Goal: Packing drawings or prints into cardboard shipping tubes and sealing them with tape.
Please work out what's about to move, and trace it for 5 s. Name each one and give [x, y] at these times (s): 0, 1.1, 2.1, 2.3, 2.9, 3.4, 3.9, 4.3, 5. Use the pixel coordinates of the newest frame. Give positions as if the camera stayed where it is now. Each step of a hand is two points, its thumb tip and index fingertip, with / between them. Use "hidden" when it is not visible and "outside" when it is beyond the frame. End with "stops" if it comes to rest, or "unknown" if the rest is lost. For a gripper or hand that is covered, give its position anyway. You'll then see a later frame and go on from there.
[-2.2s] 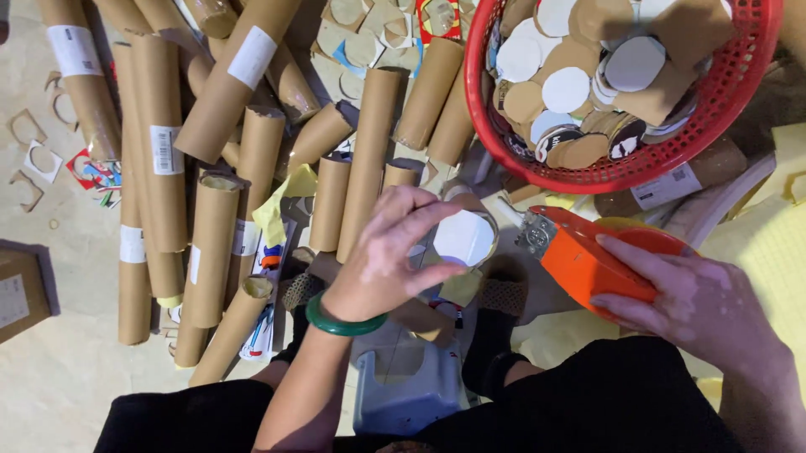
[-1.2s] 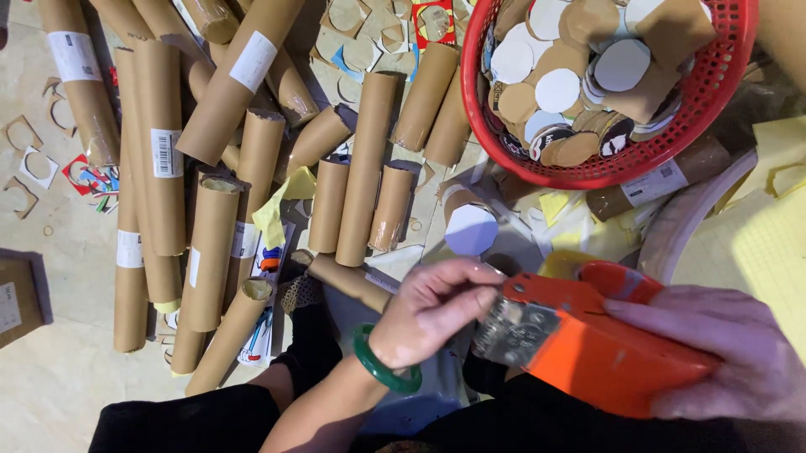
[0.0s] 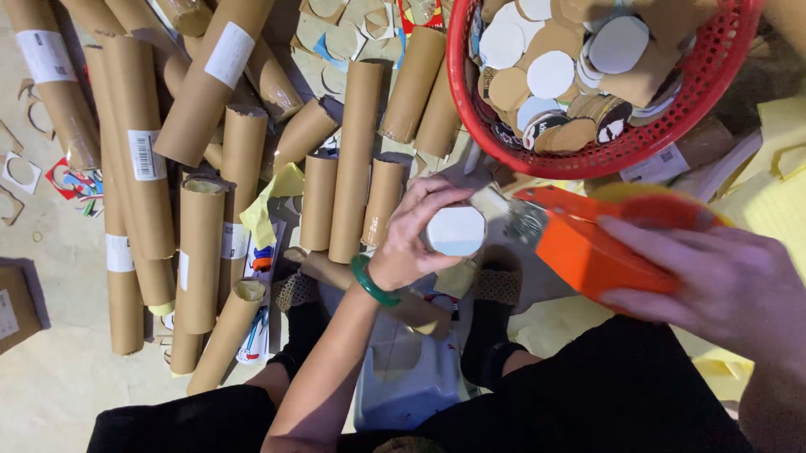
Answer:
orange tape dispenser: [594, 249] [572, 254] [606, 246] [595, 242] [592, 251] stops
cardboard tube with white label: [456, 224] [461, 219] [457, 261] [449, 250] [446, 228] [431, 243] [487, 219] [488, 187] [492, 186]
left hand: [469, 253]/[466, 194] [426, 198]/[428, 191] [463, 255]/[467, 246] [429, 208]/[460, 226] [418, 187]/[457, 205] [360, 132]/[364, 117] [480, 213]/[470, 171] [483, 183]/[464, 149] [477, 184]/[466, 148]
right hand: [614, 308]/[614, 226] [616, 285]/[592, 238] [605, 293]/[613, 221] [593, 287]/[602, 219] [587, 291]/[594, 228] [573, 302]/[580, 235] [581, 294]/[588, 230] stops

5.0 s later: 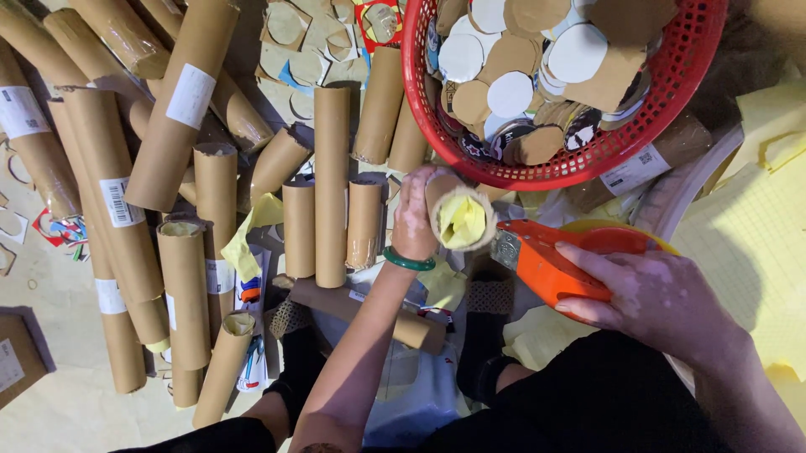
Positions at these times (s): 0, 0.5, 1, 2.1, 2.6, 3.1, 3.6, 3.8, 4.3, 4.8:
orange tape dispenser: [560, 264] [563, 264] [562, 263] [571, 266] [574, 257] [584, 261] [587, 257] [588, 259] hidden hidden
cardboard tube with white label: [456, 208] [464, 210] [464, 212] [473, 213] stops
left hand: [449, 199]/[432, 165] [446, 197]/[430, 156] [448, 197]/[433, 160] [448, 65]/[452, 32] unknown
right hand: [559, 308]/[564, 242] [559, 307]/[564, 243] [559, 308]/[563, 243] [565, 312]/[568, 243] [568, 304]/[571, 235] [584, 309]/[590, 236] [596, 308]/[600, 234] [598, 309]/[599, 234] unknown

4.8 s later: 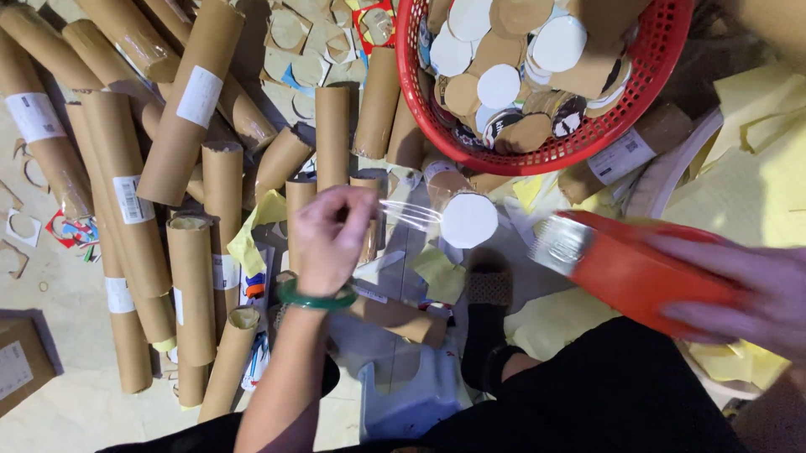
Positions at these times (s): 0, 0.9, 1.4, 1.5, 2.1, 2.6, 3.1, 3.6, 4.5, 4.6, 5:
orange tape dispenser: hidden [604, 250] [574, 331] [560, 337] [569, 255] [570, 246] [505, 246] [494, 224] [552, 237] [588, 246] [546, 227]
cardboard tube with white label: [456, 198] [466, 206] [436, 196] [436, 196] [436, 196] [450, 219] [431, 217] [421, 238] [401, 238] [399, 258] [417, 289]
white cardboard disc: [469, 220] [478, 219] [439, 214] [439, 214] [439, 214] [455, 203] hidden hidden hidden hidden hidden
left hand: [372, 198]/[376, 200] [486, 239]/[466, 165] [464, 294]/[470, 258] [450, 288]/[458, 285] [442, 186]/[414, 148] [482, 222]/[445, 185] [443, 221]/[448, 212] [410, 183]/[419, 187] [434, 226]/[400, 192] [434, 240]/[404, 203] [433, 259]/[460, 252]

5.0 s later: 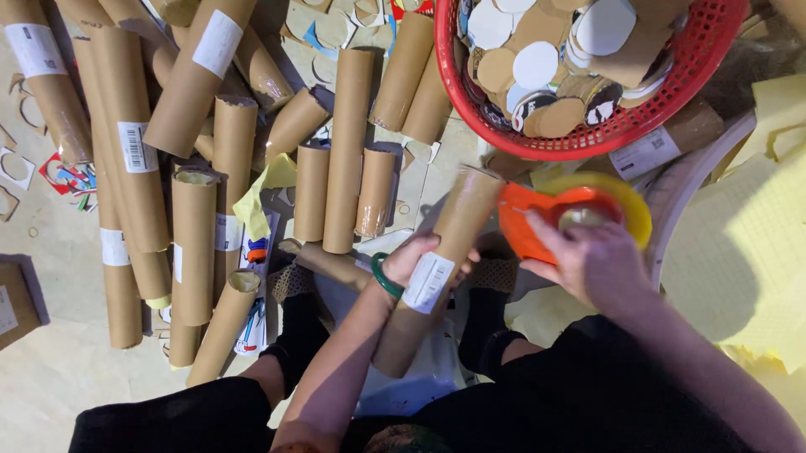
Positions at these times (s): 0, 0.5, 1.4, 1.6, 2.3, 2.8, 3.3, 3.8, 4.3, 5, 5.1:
orange tape dispenser: [560, 220] [550, 237] [544, 224] [534, 236] [562, 237] [597, 249] [592, 246] [598, 242] [585, 247] [591, 252] [590, 255]
cardboard tube with white label: [436, 271] [443, 223] [209, 124] [54, 58] [363, 52] stops
long plain cardboard tube: [346, 151] [346, 151] [346, 151] [346, 151] [373, 139] [502, 204] [413, 87] stops
cardboard tube with yellow stuffing: [346, 271] [346, 271] [346, 271] [346, 271] [346, 271] [346, 271] [346, 271] [433, 216] [462, 197] [469, 218] [469, 218]
left hand: [440, 242]/[467, 238] [451, 158]/[401, 157] unknown
right hand: [533, 268]/[531, 225] [539, 273]/[546, 223] [557, 269]/[560, 200] [546, 279]/[545, 203] [575, 285]/[581, 213] [604, 300]/[591, 252] [630, 300]/[598, 273] [637, 302]/[608, 269] [596, 297]/[601, 234] [603, 311]/[591, 261] [596, 310]/[600, 250]

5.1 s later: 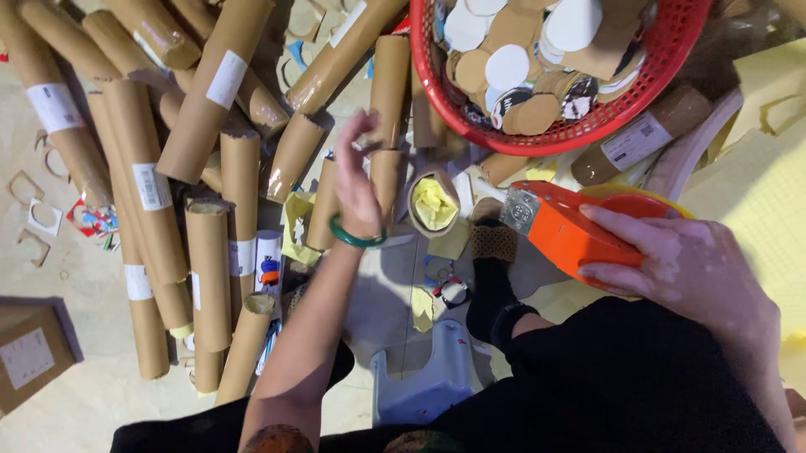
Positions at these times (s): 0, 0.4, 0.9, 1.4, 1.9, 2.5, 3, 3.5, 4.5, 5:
orange tape dispenser: [577, 233] [579, 242] [584, 241] [577, 234] [604, 253] [649, 263] [554, 224] [555, 227] [588, 259] [627, 285]
white cardboard disc: [506, 67] [508, 79] [480, 52] [436, 205] [434, 206] [434, 206] [434, 206] [447, 215] [441, 198] [441, 198]
left hand: [394, 170]/[372, 115] [475, 102]/[498, 48] [464, 51]/[456, 46] [420, 187]/[416, 182] [422, 177]/[411, 150] [327, 187]/[338, 185] [429, 213]/[399, 155] [471, 241]/[444, 185] [431, 259]/[387, 170] [347, 227]/[360, 225]
right hand: [588, 286]/[585, 226] [585, 285]/[594, 212] [599, 285]/[604, 214] [598, 289]/[604, 218] [654, 310]/[646, 216] [651, 305]/[617, 229] [601, 272]/[576, 247] [606, 277]/[573, 253] [650, 322]/[622, 214] [666, 333]/[615, 243]

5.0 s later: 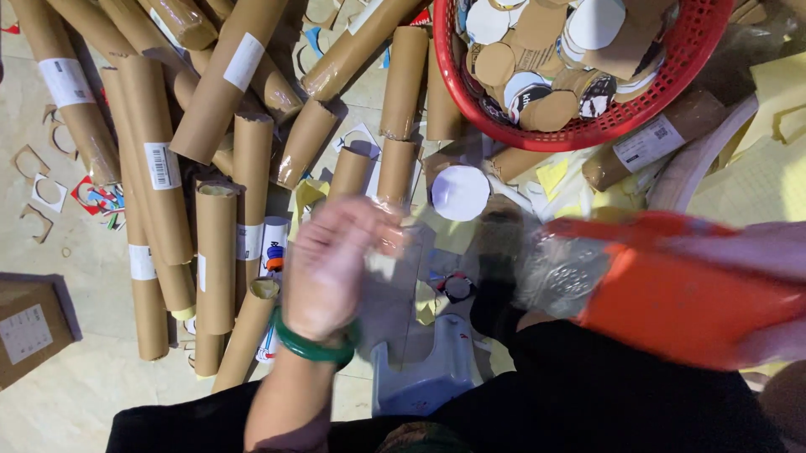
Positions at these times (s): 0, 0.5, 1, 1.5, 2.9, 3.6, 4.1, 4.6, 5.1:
orange tape dispenser: [642, 289] [566, 222] [586, 208] [527, 214] [458, 199] [528, 226] [559, 201] [554, 214] [567, 219]
cardboard tube with yellow stuffing: [451, 182] [451, 182] [439, 198] [448, 198] [396, 231] [426, 264] [454, 219] [472, 200] [475, 202]
white cardboard disc: [460, 193] [460, 193] [440, 187] hidden hidden hidden hidden hidden hidden
left hand: [366, 219]/[379, 218] [431, 167]/[390, 132] [478, 191]/[431, 155] [447, 209]/[425, 187] [438, 196]/[401, 171] [429, 203]/[460, 213] [435, 168]/[466, 169] [432, 162]/[469, 163] [403, 167]/[420, 180]
right hand: [681, 339]/[632, 247] [603, 265]/[589, 248] [566, 269]/[566, 202] [550, 250]/[540, 219] [467, 209]/[476, 178] [543, 257]/[526, 243] [540, 233]/[555, 185] [539, 239]/[550, 192] [557, 249]/[568, 198]

